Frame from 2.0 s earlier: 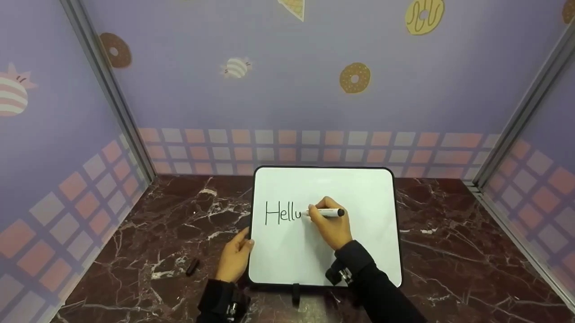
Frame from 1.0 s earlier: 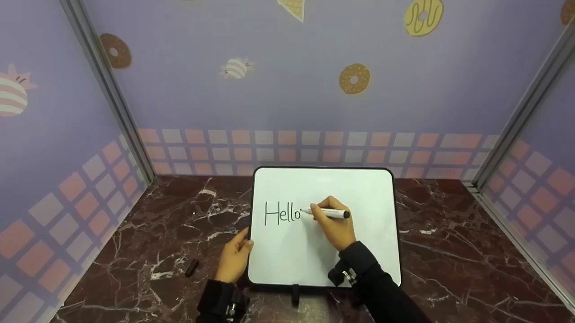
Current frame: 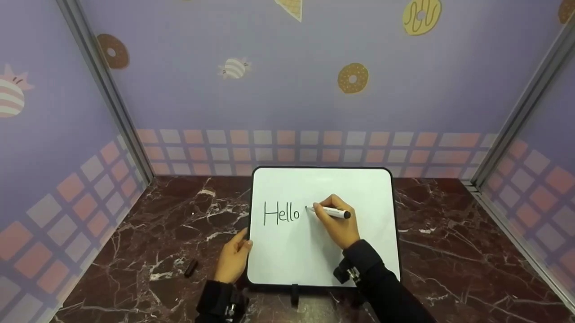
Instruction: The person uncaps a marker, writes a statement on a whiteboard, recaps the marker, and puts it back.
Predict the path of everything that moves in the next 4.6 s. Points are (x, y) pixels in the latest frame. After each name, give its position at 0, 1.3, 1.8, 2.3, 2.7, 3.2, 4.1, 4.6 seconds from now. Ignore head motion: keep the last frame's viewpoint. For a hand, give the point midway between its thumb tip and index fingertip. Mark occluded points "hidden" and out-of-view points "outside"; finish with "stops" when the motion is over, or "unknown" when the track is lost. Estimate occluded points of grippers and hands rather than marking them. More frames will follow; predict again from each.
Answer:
white marker with black end: (330, 212) (334, 218) (335, 213) (335, 214) (337, 218) (338, 220) (340, 207) (345, 216)
right hand: (314, 204) (319, 211) (319, 207) (321, 208) (322, 212) (323, 213) (324, 201) (329, 208)

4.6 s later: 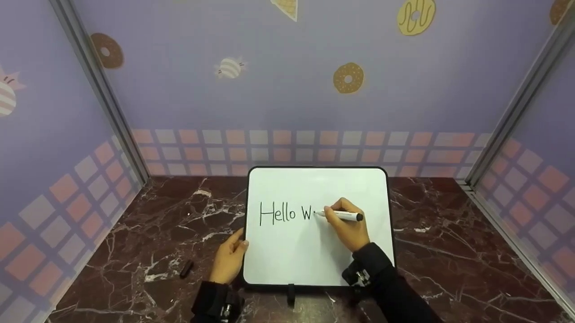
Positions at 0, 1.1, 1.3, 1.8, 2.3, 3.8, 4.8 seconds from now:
white marker with black end: (341, 215) (341, 217) (343, 217) (341, 216) (339, 216) (346, 217) (351, 211)
right hand: (325, 208) (326, 211) (327, 210) (325, 208) (323, 209) (330, 211) (336, 202)

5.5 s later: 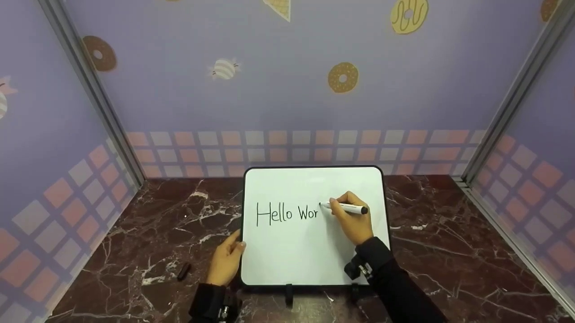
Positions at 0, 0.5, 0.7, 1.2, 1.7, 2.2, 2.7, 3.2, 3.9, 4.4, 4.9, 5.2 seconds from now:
white marker with black end: (345, 207) (345, 212) (346, 214) (348, 215) (353, 215) (349, 215) (351, 214) (353, 211) (351, 205) (352, 212) (353, 215) (359, 213)
right hand: (330, 201) (330, 206) (331, 208) (333, 209) (338, 207) (334, 208) (336, 208) (337, 204) (336, 199) (338, 206) (339, 209) (344, 205)

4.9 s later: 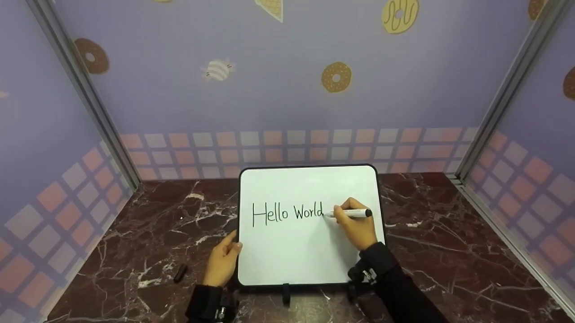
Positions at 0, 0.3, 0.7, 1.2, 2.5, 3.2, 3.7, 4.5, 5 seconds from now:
white marker with black end: (349, 214) (354, 212) (356, 207) (356, 207) (357, 216) (358, 216) (363, 217) (361, 235) (363, 232)
left hand: (236, 233) (236, 233) (236, 233) (236, 233) (236, 232) (235, 233) (236, 233) (227, 228) (208, 241)
right hand: (335, 208) (339, 204) (341, 199) (341, 199) (342, 209) (342, 208) (348, 210) (344, 226) (348, 224)

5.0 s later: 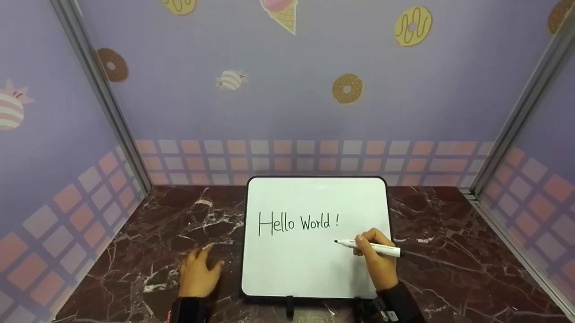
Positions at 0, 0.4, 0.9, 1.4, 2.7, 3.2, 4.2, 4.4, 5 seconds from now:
white marker with black end: (370, 247) (372, 248) (374, 247) (373, 248) (354, 267) (351, 271) (354, 274) (354, 274) (335, 264)
black marker cap: hidden hidden hidden (220, 253) (300, 269) (302, 273) (311, 278) (312, 278) (293, 267)
left hand: (213, 249) (203, 260) (194, 268) (218, 248) (302, 267) (308, 270) (317, 276) (317, 274) (298, 263)
right hand: (355, 237) (357, 237) (359, 237) (357, 238) (338, 258) (331, 262) (330, 268) (331, 267) (341, 258)

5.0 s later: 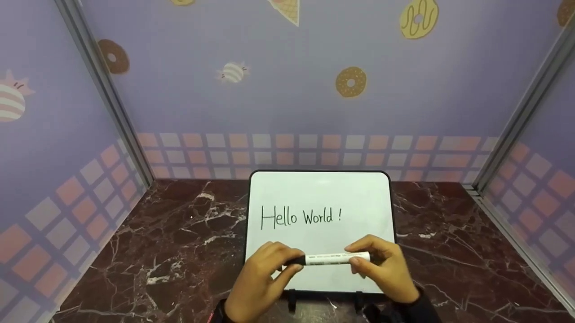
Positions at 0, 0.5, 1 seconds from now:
right hand: (344, 253) (347, 260) (338, 266)

